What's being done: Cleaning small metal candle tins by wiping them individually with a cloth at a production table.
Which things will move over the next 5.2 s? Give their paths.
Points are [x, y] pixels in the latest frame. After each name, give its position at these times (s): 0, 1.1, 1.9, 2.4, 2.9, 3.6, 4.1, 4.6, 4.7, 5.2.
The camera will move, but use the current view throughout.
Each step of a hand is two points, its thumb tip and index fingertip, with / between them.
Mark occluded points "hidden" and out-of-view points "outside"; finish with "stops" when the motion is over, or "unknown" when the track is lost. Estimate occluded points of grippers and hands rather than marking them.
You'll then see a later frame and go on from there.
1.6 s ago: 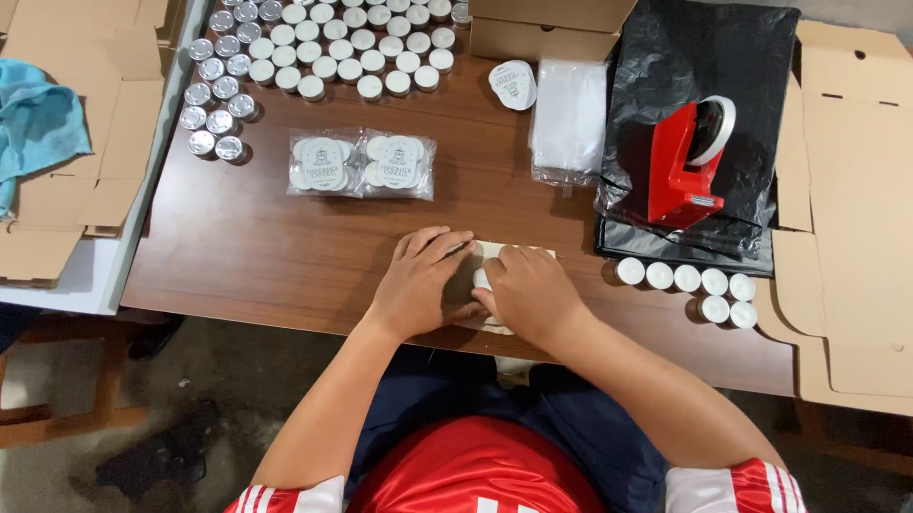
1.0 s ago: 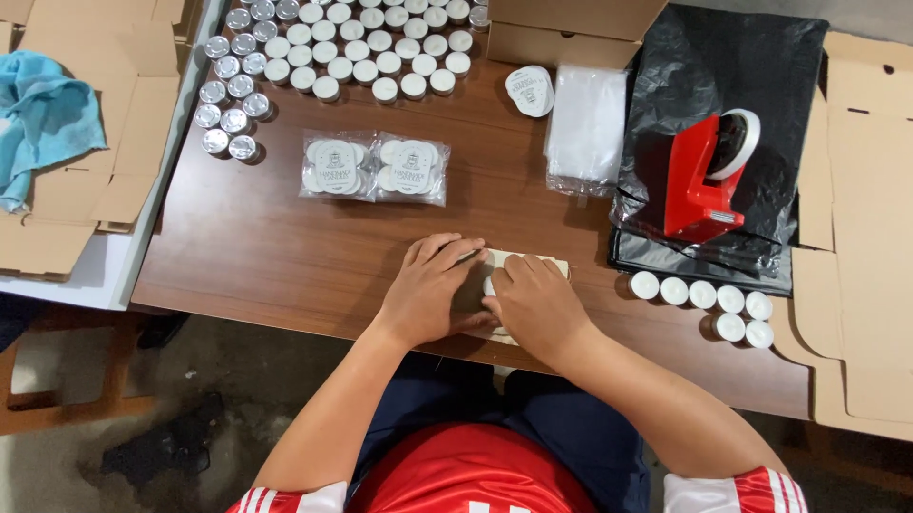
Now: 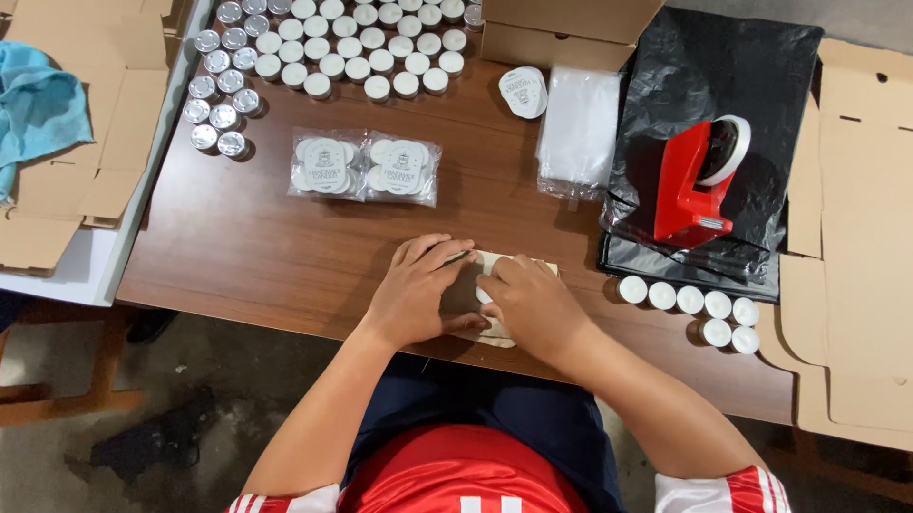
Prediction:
white tealight candle in metal tin: [485, 291] [507, 308] [498, 284] [491, 293] [493, 274] [492, 283] [494, 272] [499, 265] stops
right hand: [481, 306]/[489, 288] [512, 322]/[501, 306] [489, 285]/[487, 273] [483, 305]/[486, 278] [491, 285]/[493, 258] [483, 295]/[490, 269] [485, 283]/[489, 257] [495, 269]/[492, 254] [484, 280]/[493, 246] [492, 272]/[492, 243]

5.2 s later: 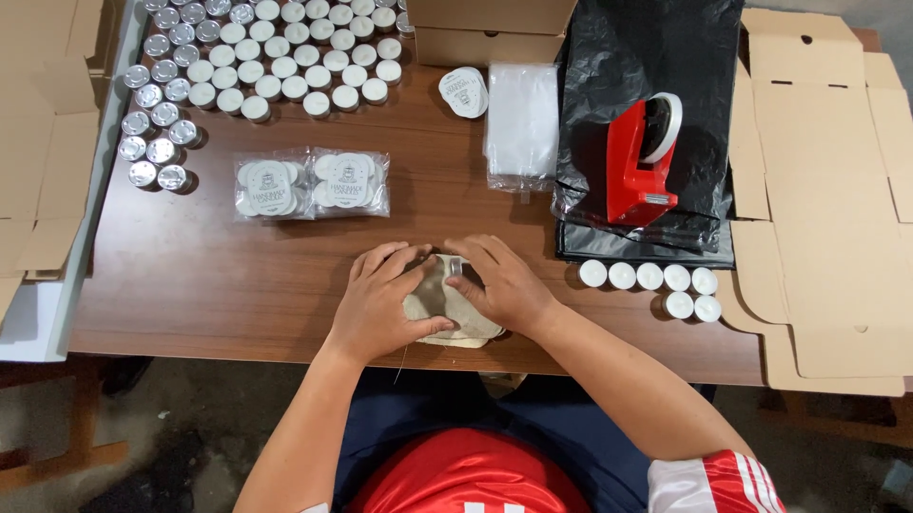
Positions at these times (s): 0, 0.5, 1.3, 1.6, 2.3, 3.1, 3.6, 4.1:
right hand: [449, 277]/[446, 248] [445, 294]/[451, 274] [449, 278]/[446, 247] [448, 285]/[450, 257] [448, 285]/[451, 264] stops

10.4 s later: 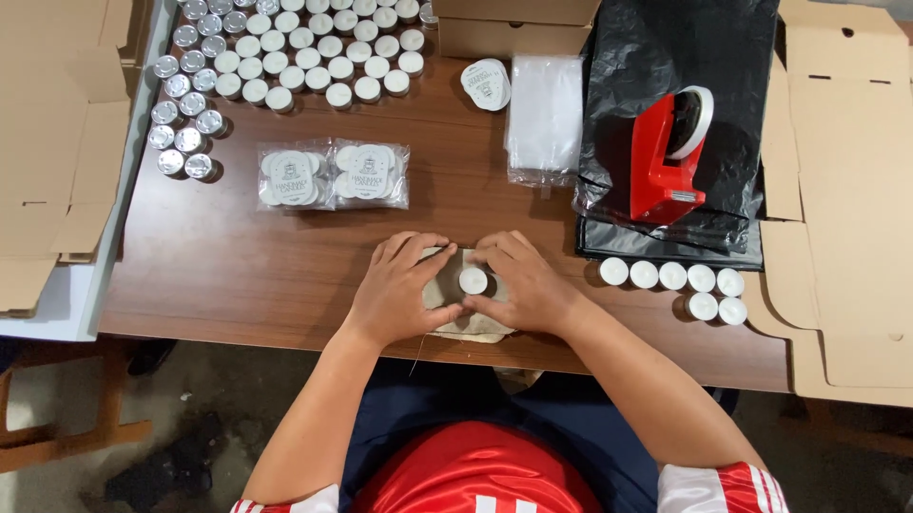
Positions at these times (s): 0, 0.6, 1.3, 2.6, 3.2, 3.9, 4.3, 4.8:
white tealight candle in metal tin: [474, 281] [461, 271] [473, 280] [474, 264] [473, 277] [468, 259] [487, 247] [474, 275]
right hand: [466, 296]/[470, 267] [473, 289]/[462, 264] [468, 296]/[465, 267] [472, 273]/[471, 251] [468, 288]/[469, 266] [472, 267]/[466, 259] [477, 268]/[478, 240] [469, 286]/[472, 263]

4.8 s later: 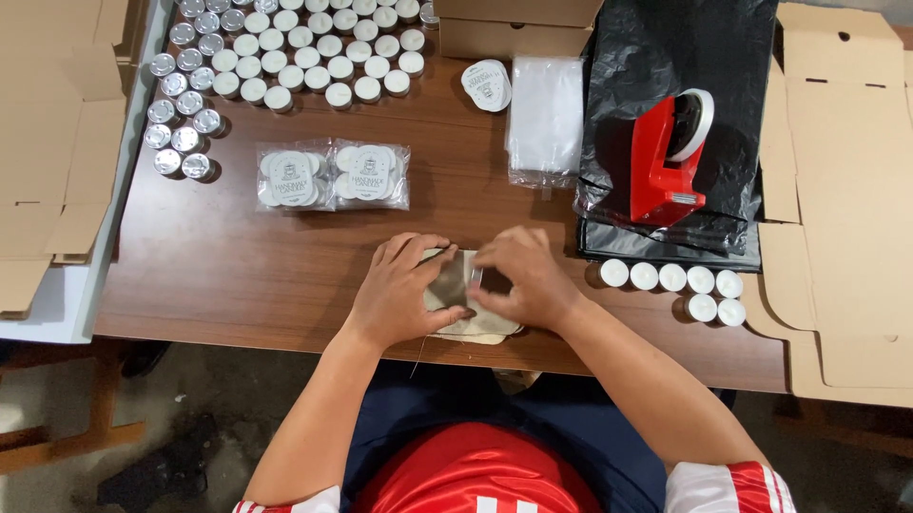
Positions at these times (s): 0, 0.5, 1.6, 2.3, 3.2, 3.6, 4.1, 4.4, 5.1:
white tealight candle in metal tin: [475, 276] [472, 280] [473, 265] [474, 274] [696, 305] [665, 316] stops
left hand: [463, 314]/[455, 255] [461, 313]/[455, 254] [465, 314]/[455, 256] [463, 314]/[457, 254] [471, 311]/[462, 254] [473, 314]/[462, 256] [357, 197]/[357, 191] [273, 110]/[269, 92] [290, 114]/[281, 100]
right hand: [469, 288]/[473, 264] [468, 291]/[471, 266] [469, 282]/[475, 250] [471, 286]/[472, 259] [668, 318]/[679, 308] [574, 317]/[583, 295] [486, 321]/[487, 289] stops

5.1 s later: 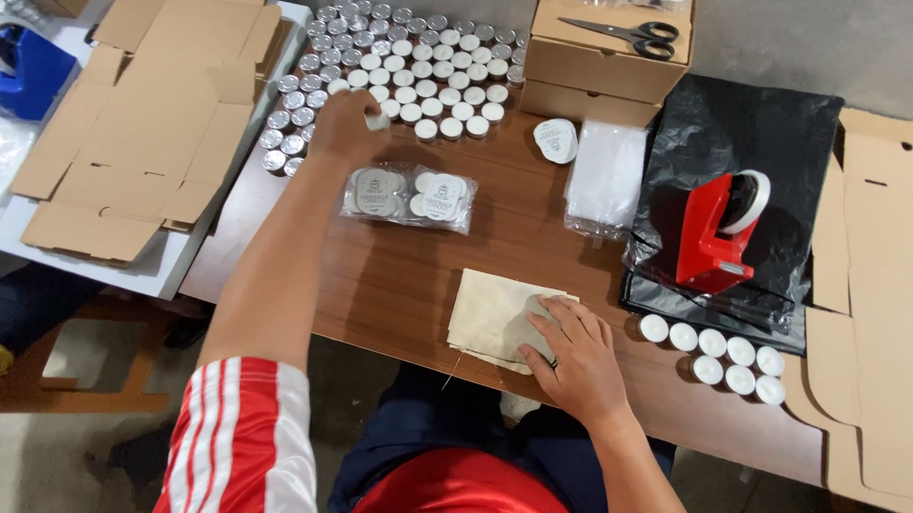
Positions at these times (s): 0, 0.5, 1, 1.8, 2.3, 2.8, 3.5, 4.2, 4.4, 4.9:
white tealight candle in metal tin: [377, 120] [513, 320] [512, 319] [518, 322] [530, 330] [517, 312] [515, 316] [518, 304] stops
left hand: [386, 135]/[381, 122] [505, 339]/[525, 302] [497, 350]/[507, 275] [508, 353]/[505, 271] [507, 351]/[506, 276] stops
right hand: [524, 347]/[530, 318] [528, 347]/[537, 312] [514, 335]/[506, 312] [511, 338]/[510, 312] [526, 343]/[523, 320] [511, 325]/[518, 302] [507, 324]/[516, 306] [513, 312]/[514, 294] stops

